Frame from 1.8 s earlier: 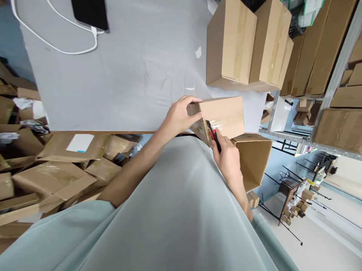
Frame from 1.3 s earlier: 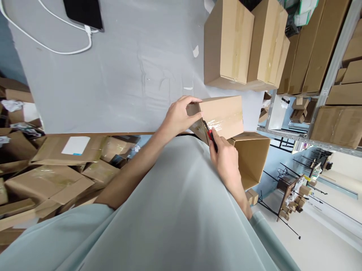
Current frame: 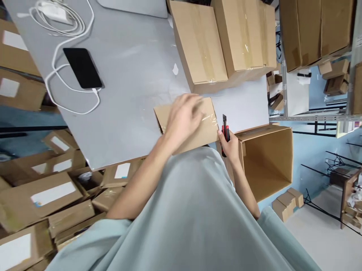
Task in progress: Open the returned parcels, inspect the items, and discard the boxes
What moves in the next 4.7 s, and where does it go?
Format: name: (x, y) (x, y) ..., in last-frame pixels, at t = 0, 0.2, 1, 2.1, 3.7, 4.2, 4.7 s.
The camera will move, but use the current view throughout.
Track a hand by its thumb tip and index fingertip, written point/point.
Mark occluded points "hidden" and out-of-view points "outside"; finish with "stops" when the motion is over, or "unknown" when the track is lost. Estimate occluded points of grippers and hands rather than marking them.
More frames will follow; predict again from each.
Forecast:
small brown cardboard parcel: (187, 126) (186, 125) (186, 125) (185, 124) (175, 118) (173, 120) (171, 121)
red and black utility knife: (226, 131) (226, 131) (216, 123) (215, 129) (218, 119) (220, 119) (214, 123)
left hand: (199, 111)/(201, 99) (212, 107)/(215, 98) (211, 107)/(215, 98) (209, 106)/(211, 97) unknown
right hand: (219, 130)/(220, 137) (224, 133)/(223, 129) (222, 131)/(219, 119) (225, 140)/(221, 126) (214, 117)/(214, 123) (214, 117)/(217, 121) (205, 111)/(206, 108)

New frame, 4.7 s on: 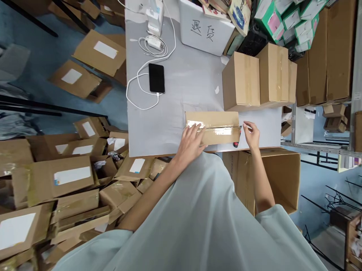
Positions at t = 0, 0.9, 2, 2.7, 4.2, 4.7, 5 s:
small brown cardboard parcel: (212, 128) (212, 125) (225, 128) stops
green and pink product box: hidden (214, 120) (219, 122) (236, 121) (237, 123) (233, 126) (235, 149)
left hand: (203, 143)/(207, 128) (209, 155)/(207, 152) (210, 131)/(211, 118) (227, 133)/(222, 117) (226, 130)/(231, 128) (242, 147)/(228, 126) (223, 138)/(223, 128)
right hand: (244, 125)/(242, 123) (230, 100)/(223, 94) (243, 129)/(237, 126) (246, 130)/(248, 116) (254, 142)/(254, 138) (266, 142)/(264, 137) (262, 134)/(246, 123)

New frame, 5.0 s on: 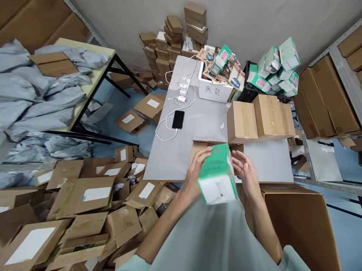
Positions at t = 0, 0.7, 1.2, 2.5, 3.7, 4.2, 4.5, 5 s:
green and pink product box: (217, 174) (222, 161) (224, 161) (229, 156) (226, 157) (233, 159) (231, 160) (233, 162)
left hand: (213, 164)/(213, 156) (213, 165)/(213, 159) (213, 172)/(217, 162) (222, 173)/(216, 159) (221, 174)/(218, 163) (225, 175)/(219, 158) (224, 175)/(218, 159) (226, 177)/(222, 162)
right hand: (244, 162)/(235, 152) (230, 149)/(234, 142) (242, 145)/(238, 134) (236, 144)/(238, 137) (243, 144)/(238, 135) (239, 147)/(241, 140) (241, 148)/(241, 139) (240, 150)/(240, 142)

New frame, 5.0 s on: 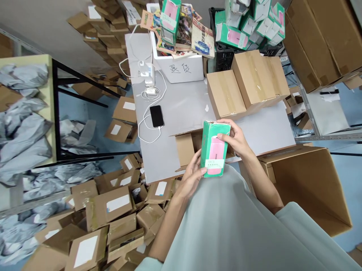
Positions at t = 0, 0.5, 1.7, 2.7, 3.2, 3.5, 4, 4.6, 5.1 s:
green and pink product box: (215, 149) (214, 151) (204, 154) (204, 166) (220, 128) (215, 117) (209, 117) (203, 72) (202, 24)
left hand: (208, 168)/(206, 150) (215, 168)/(203, 148) (193, 168)/(199, 163) (184, 131)/(199, 140) (187, 140)/(202, 137) (229, 139)/(210, 118) (191, 128)/(184, 126) (201, 76)/(193, 79) (200, 37)/(195, 38)
right hand: (216, 135)/(217, 124) (213, 138)/(215, 127) (213, 135)/(210, 127) (206, 203)/(202, 202) (219, 132)/(228, 116) (220, 105)/(211, 107) (220, 98)/(219, 103) (207, 83)/(208, 75) (210, 40)/(213, 40)

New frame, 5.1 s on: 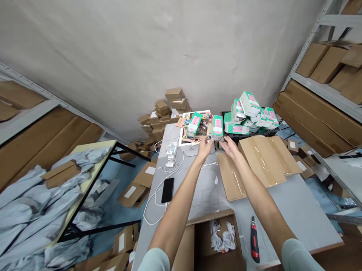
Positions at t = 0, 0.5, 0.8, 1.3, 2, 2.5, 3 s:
small brown cardboard parcel: (210, 242) (210, 242) (216, 252) outside hidden hidden hidden
left hand: (214, 140)/(212, 138) (151, 232)/(152, 233) (173, 265)/(179, 262) outside unknown
right hand: (222, 139)/(225, 135) (261, 215)/(256, 215) (244, 228)/(242, 229) outside/(252, 268) unknown

